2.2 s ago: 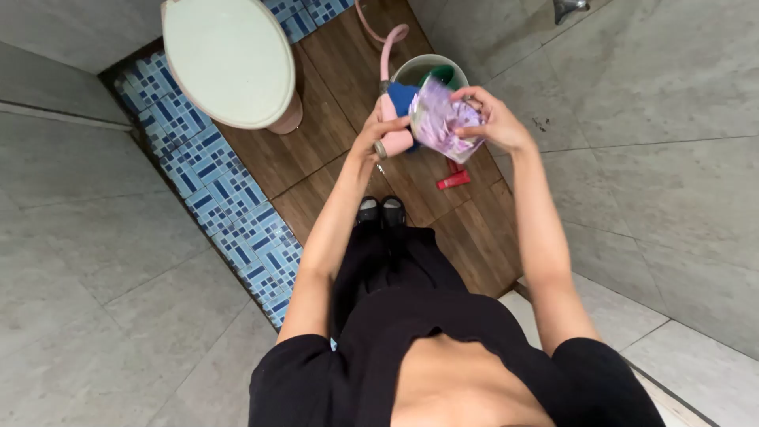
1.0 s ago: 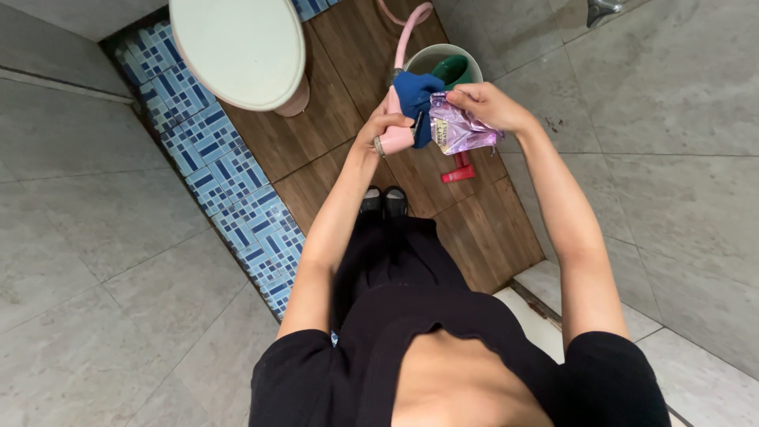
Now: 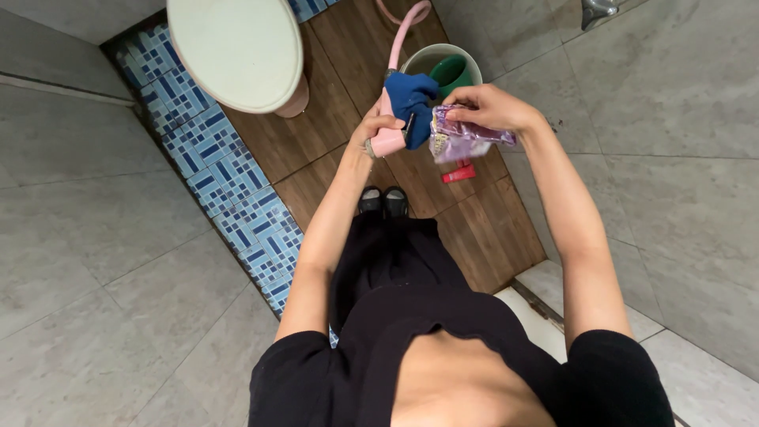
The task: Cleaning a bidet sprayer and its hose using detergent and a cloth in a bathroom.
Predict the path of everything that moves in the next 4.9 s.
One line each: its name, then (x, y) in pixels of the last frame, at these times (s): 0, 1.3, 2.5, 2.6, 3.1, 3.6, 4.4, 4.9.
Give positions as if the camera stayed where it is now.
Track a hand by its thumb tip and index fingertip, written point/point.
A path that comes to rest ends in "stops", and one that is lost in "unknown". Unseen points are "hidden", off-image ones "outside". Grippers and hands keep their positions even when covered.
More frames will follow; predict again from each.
pink bidet sprayer with hose: (387, 121) (385, 117) (380, 121) (383, 121) (380, 129) (383, 128) (352, 130) (308, 120)
blue cloth: (412, 102) (393, 92) (393, 86) (396, 88) (390, 93) (390, 91) (373, 104) (331, 107)
purple detergent pouch: (463, 136) (430, 101) (422, 123) (424, 127) (429, 128) (431, 124) (434, 131) (371, 26)
left hand: (399, 125)/(414, 76) (396, 113)/(403, 76) (394, 118)/(402, 79) (396, 120)/(403, 84) (393, 129)/(395, 86) (396, 127)/(396, 87) (365, 135)/(376, 83) (321, 124)/(325, 86)
right hand: (447, 115)/(442, 112) (431, 69)/(431, 72) (424, 118)/(419, 112) (423, 124)/(419, 115) (417, 107)/(416, 106) (408, 98)/(409, 103) (398, 112)/(423, 121) outside

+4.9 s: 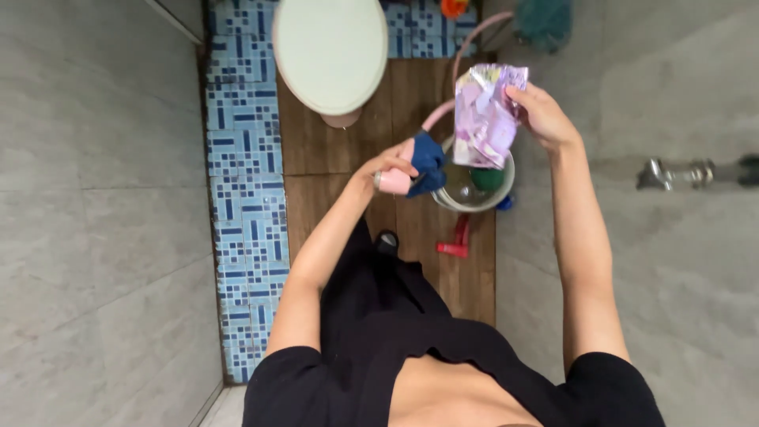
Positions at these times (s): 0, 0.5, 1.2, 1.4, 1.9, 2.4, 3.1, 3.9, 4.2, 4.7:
pink bidet sprayer with hose: (402, 165) (395, 174) (394, 170) (395, 167) (476, 138) (486, 164) (450, 197) (474, 180) (503, 149) (489, 135)
blue cloth: (428, 164) (417, 167) (416, 165) (417, 162) (508, 133) (524, 183) (491, 147) (514, 142) (526, 133) (507, 143)
purple detergent pouch: (486, 115) (372, 66) (370, 66) (372, 74) stops
left hand: (414, 174)/(430, 144) (408, 184)/(421, 161) (406, 182)/(423, 155) (407, 176)/(423, 150) (492, 138)/(507, 116) (503, 172)/(516, 149) (462, 209)/(474, 170) (487, 143)/(500, 155) (492, 132)/(498, 121) (470, 108)/(496, 104)
right hand: (507, 90)/(497, 90) (378, 62)/(382, 54) (385, 52)/(400, 44) (397, 45)/(405, 44) (502, 142)/(514, 105) (533, 181)/(536, 164) (483, 151)/(490, 144) (521, 127)/(518, 135) (549, 110)/(539, 118) (515, 132)/(516, 119)

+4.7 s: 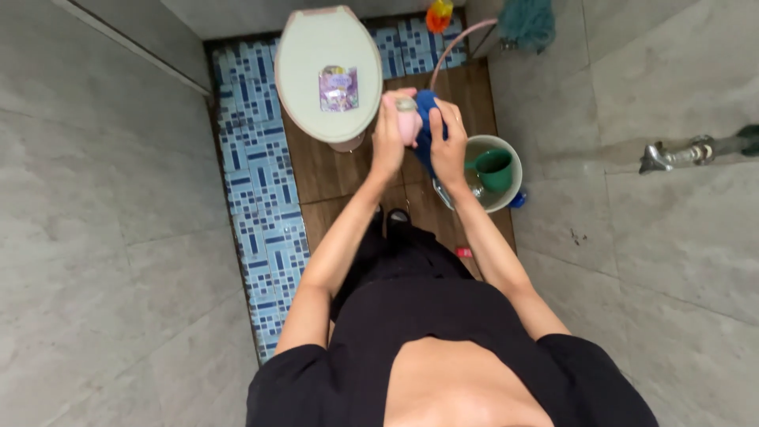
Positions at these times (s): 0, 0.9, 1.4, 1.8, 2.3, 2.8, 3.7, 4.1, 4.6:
pink bidet sprayer with hose: (409, 120) (416, 93) (421, 99) (418, 89) (440, 102) (422, 87) (396, 97) (441, 77) (463, 83)
blue cloth: (427, 125) (438, 102) (445, 82) (439, 74) (468, 84) (440, 102) (415, 124) (447, 111) (453, 138)
left hand: (383, 97)/(412, 92) (389, 80)/(430, 83) (396, 68)/(430, 79) (403, 71)/(423, 65) (447, 133)/(451, 75) (443, 90)/(437, 61) (377, 73)/(402, 66) (429, 55)/(445, 38) (480, 98)/(486, 55)
right hand: (430, 113)/(431, 102) (426, 113)/(432, 105) (433, 78)/(444, 73) (437, 86)/(444, 62) (490, 61)/(484, 49) (449, 94)/(450, 76) (422, 93)/(419, 87) (465, 75)/(461, 63) (491, 89)/(485, 71)

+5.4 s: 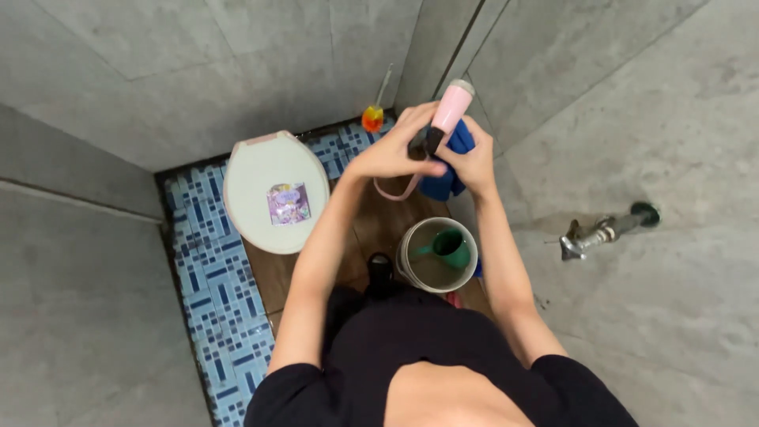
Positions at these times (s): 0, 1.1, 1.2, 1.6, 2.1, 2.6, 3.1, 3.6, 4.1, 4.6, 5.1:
pink bidet sprayer with hose: (446, 119) (451, 73) (447, 70) (454, 68) (465, 59) (524, 76) (533, 79) (524, 84) (511, 78) (510, 73) (513, 63)
blue cloth: (448, 160) (462, 65) (459, 55) (464, 77) (479, 65) (544, 82) (547, 79) (528, 83) (524, 54) (518, 62) (518, 83)
left hand: (440, 168)/(449, 105) (456, 100)/(452, 53) (454, 96)/(455, 53) (449, 99)/(451, 53) (464, 102)/(471, 54) (514, 95)/(514, 76) (522, 103)/(522, 78) (513, 106)/(515, 80) (501, 101)/(502, 80) (493, 98)/(496, 77) (500, 84)/(497, 69)
right hand: (433, 142)/(441, 118) (460, 32)/(461, 26) (447, 45)/(458, 32) (475, 20)/(466, 17) (463, 61)/(490, 38) (561, 62)/(565, 45) (568, 44)/(576, 37) (538, 60)/(548, 44) (506, 62)/(519, 51) (502, 69)/(512, 57) (523, 68)/(546, 46)

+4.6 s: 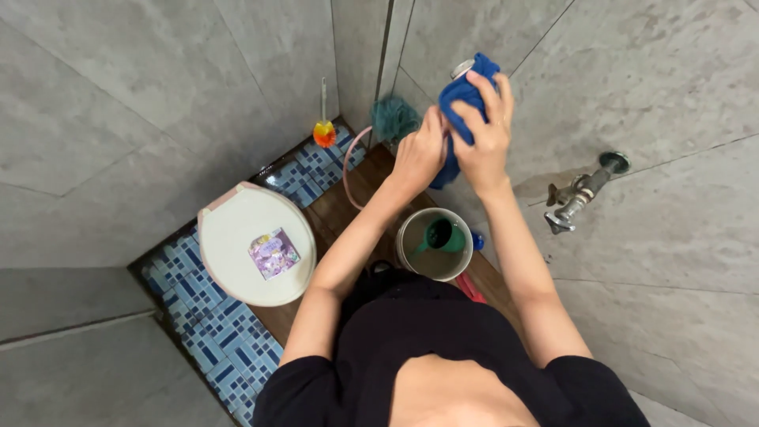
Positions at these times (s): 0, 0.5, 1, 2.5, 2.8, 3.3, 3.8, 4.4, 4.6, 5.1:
pink bidet sprayer with hose: (455, 100) (456, 94) (423, 71) (507, 48) (503, 44) (494, 45) (502, 51) (478, 55) (463, 52) (447, 50)
blue cloth: (463, 104) (470, 126) (428, 147) (505, 95) (494, 94) (473, 110) (491, 97) (476, 104) (454, 105) (441, 116)
left hand: (446, 128)/(443, 108) (450, 120)/(441, 103) (416, 93)/(418, 85) (479, 110)/(477, 102) (469, 112)/(461, 98) (466, 114)/(454, 98) (473, 115)/(460, 106) (452, 109)/(450, 105) (436, 105)/(438, 104) (418, 103)/(432, 110)
right hand: (449, 113)/(456, 104) (470, 112)/(486, 80) (435, 119)/(448, 101) (505, 100)/(504, 85) (489, 105)/(483, 86) (474, 113)/(471, 96) (491, 106)/(490, 76) (485, 100)/(481, 79) (469, 100)/(457, 84) (453, 98)/(437, 86)

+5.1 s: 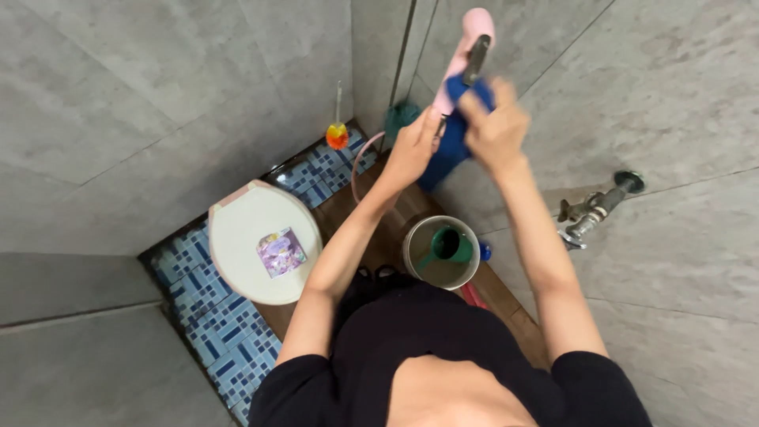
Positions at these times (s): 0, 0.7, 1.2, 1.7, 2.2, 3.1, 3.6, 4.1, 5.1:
pink bidet sprayer with hose: (463, 63) (436, 67) (370, 69) (382, 68) (396, 68) (404, 80) (404, 79) (410, 83) (426, 84)
blue cloth: (454, 128) (438, 143) (403, 91) (397, 97) (407, 98) (427, 106) (422, 142) (424, 105) (428, 121)
left hand: (432, 114)/(445, 121) (403, 108)/(418, 139) (350, 113)/(378, 145) (358, 110)/(377, 149) (375, 115)/(389, 150) (382, 126)/(389, 128) (388, 126)/(395, 136) (397, 129)/(400, 139) (406, 131)/(410, 137)
right hand: (467, 111)/(452, 99) (446, 139)/(438, 127) (373, 102)/(397, 53) (396, 97)/(380, 78) (413, 97)/(395, 77) (448, 79)/(457, 46) (424, 124)/(425, 114) (427, 90)/(428, 78) (418, 128)/(421, 118)

